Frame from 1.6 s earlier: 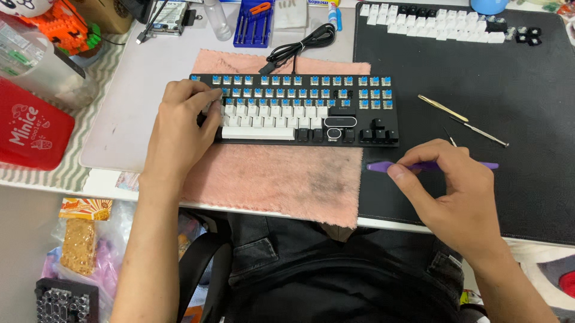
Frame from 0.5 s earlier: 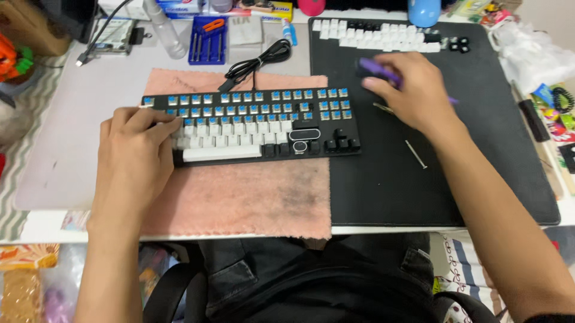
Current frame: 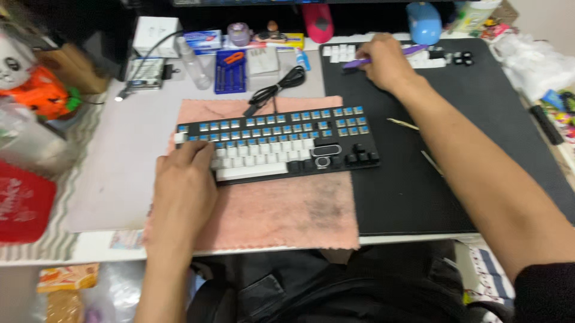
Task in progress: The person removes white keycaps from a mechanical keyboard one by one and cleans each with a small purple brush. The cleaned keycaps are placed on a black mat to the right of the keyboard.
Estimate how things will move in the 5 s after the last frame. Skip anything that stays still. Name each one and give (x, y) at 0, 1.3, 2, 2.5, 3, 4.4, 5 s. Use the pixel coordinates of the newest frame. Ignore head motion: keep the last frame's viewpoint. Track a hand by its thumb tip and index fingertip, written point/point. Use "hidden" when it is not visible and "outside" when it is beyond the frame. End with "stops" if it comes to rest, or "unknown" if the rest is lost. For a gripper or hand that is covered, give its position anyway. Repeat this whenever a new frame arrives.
purple toothbrush: (386, 57) (382, 195) (395, 197) (389, 186) (353, 190) (334, 192) (349, 188)
white keycap: hidden (338, 198) (306, 202) (302, 204) stops
white keycap: hidden (349, 195) (315, 189) stops
left hand: (203, 170)/(214, 146) (333, 230)/(304, 220) (311, 213)/(305, 196) (302, 216)/(301, 202) (304, 216)/(301, 203) (305, 220)/(303, 204) (306, 217)/(304, 196)
right hand: (361, 65)/(357, 56) (345, 202)/(343, 194) (380, 206)/(369, 202) (384, 187)/(363, 176) (333, 197)/(334, 189) (315, 200)/(317, 197) (333, 192)/(335, 190)

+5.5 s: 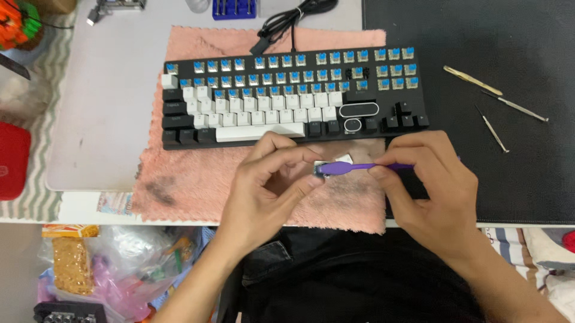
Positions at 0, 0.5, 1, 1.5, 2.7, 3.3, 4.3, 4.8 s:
purple toothbrush: (390, 166) (385, 160) (403, 146) (396, 150) (404, 134) (408, 136) (413, 156) (428, 146)
white keycap: (321, 168) (311, 158) (309, 160) (317, 164) (210, 92) hidden (219, 92) (219, 92)
left hand: (321, 180)/(321, 155) (309, 169)/(312, 145) (306, 170)/(311, 149) (314, 180)/(313, 152) (212, 100)/(208, 87) (221, 94)/(217, 91) (374, 212)/(351, 167) (365, 206)/(350, 166)
right hand: (377, 161)/(382, 161) (374, 158)/(379, 153) (396, 141)/(405, 143) (390, 146)/(396, 145) (401, 130)/(408, 133) (400, 133)/(408, 135) (400, 153)/(403, 153) (401, 145)/(405, 145)

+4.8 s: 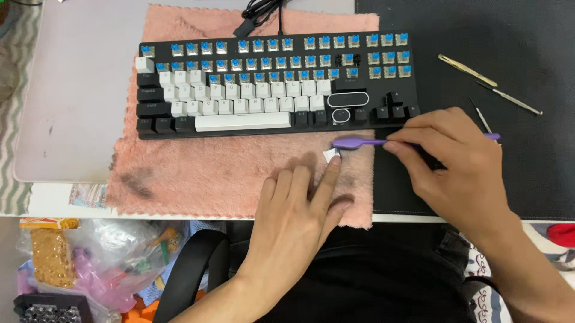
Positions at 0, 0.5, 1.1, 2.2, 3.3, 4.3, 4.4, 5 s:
purple toothbrush: (415, 140) (389, 145) (405, 150) (400, 166) (399, 169) (421, 175) (433, 165) (441, 173)
white keycap: (332, 155) (331, 158) (332, 157) (332, 163) (326, 166) (309, 161) (284, 147) (202, 78)
left hand: (350, 201)/(335, 160) (346, 202)/(336, 159) (340, 195)/(332, 168) (330, 178)/(339, 159) (324, 180)/(327, 170) (298, 178)/(315, 170) (277, 165)/(284, 145) (200, 88)/(200, 74)
right hand: (388, 138)/(392, 138) (367, 141)/(364, 145) (382, 145)/(383, 147) (385, 159)/(388, 159) (386, 164)/(389, 167) (393, 170)/(393, 173) (409, 157)/(414, 160) (420, 171)/(424, 169)

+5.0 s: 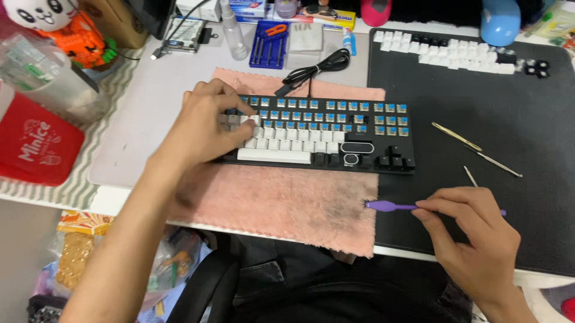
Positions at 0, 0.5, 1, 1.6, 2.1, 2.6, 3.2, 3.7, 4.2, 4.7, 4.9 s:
purple toothbrush: (435, 209) (466, 92) (449, 57) (453, 65) (439, 199) (360, 203) (390, 201) (399, 198) (407, 203) (395, 203) (398, 198)
white keycap: hidden hidden hidden (431, 69) (410, 198) (337, 200) (333, 207) (333, 209) (334, 207) (334, 193) (336, 198)
left hand: (252, 127)/(253, 117) (254, 127)/(256, 111) (251, 125)/(255, 116) (291, 166)/(299, 157) (325, 225)/(316, 219) (321, 220)/(320, 197) (334, 219)/(333, 201) (336, 222)/(333, 202) (333, 216)/(336, 200) (334, 203)/(336, 190) (336, 209)/(334, 192)
right hand: (418, 207)/(421, 205) (443, 97)/(452, 82) (428, 62)/(433, 53) (435, 72)/(441, 63) (417, 204)/(414, 192) (341, 214)/(344, 190) (363, 197)/(370, 196) (369, 196)/(373, 192) (378, 196)/(386, 199) (384, 194)/(386, 196) (386, 187)/(389, 193)

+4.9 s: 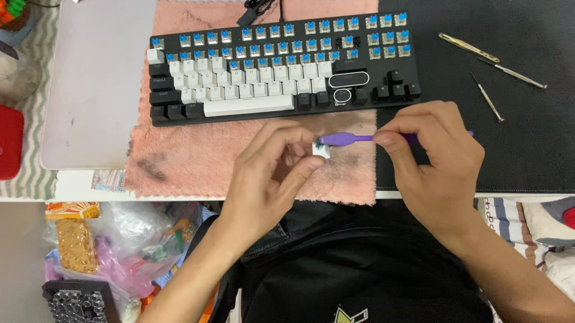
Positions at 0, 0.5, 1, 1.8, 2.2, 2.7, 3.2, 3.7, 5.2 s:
purple toothbrush: (395, 137) (390, 142) (383, 144) (372, 133) (381, 125) (384, 126) (367, 138) (380, 130) (487, 106)
white keycap: (321, 149) (320, 146) (315, 144) (291, 133) (296, 136) (295, 137) (295, 150) (304, 148) hidden
left hand: (321, 163)/(318, 141) (319, 161)/(313, 137) (299, 155)/(307, 134) (284, 146)/(296, 150) (287, 140)/(320, 130) (286, 140)/(303, 138) (301, 165)/(288, 155) (316, 161)/(287, 138) (237, 67)/(241, 61)
right hand: (381, 126)/(384, 132) (365, 137)/(369, 138) (364, 140)/(366, 141) (353, 125)/(358, 127) (363, 112)/(365, 121) (365, 113)/(369, 120) (361, 127)/(362, 138) (365, 121)/(368, 124) (489, 95)/(494, 104)

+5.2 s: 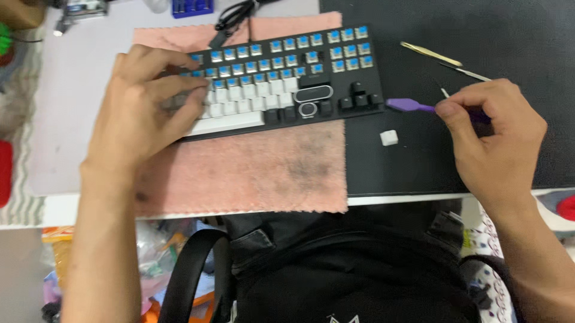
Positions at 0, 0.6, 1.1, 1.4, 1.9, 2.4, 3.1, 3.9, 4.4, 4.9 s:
purple toothbrush: (445, 110) (464, 127) (475, 129) (470, 125) (477, 125) (462, 123) (365, 136) (348, 148) (357, 151) (374, 139)
white keycap: (388, 137) (388, 137) (388, 137) (389, 138) (390, 139) (355, 138) (304, 163) (307, 163) stops
small silver screwdriver: (443, 91) (443, 91) (443, 91) (453, 95) (465, 82) stops
left hand: (202, 90)/(205, 84) (233, 98)/(216, 85) (400, 155)/(395, 111) (397, 148)/(393, 97) (399, 149)/(399, 89) (353, 149)/(355, 99) (305, 174)/(277, 109) (303, 179)/(289, 120) (306, 173)/(307, 149) (301, 175)/(303, 148)
right hand: (446, 100)/(451, 108) (442, 117)/(448, 126) (448, 120)/(455, 129) (442, 115)/(450, 120) (452, 114)/(456, 124) (452, 109)/(455, 122) (337, 135)/(344, 135) (324, 147)/(329, 147) (330, 151)/(334, 149) (352, 135)/(356, 140)

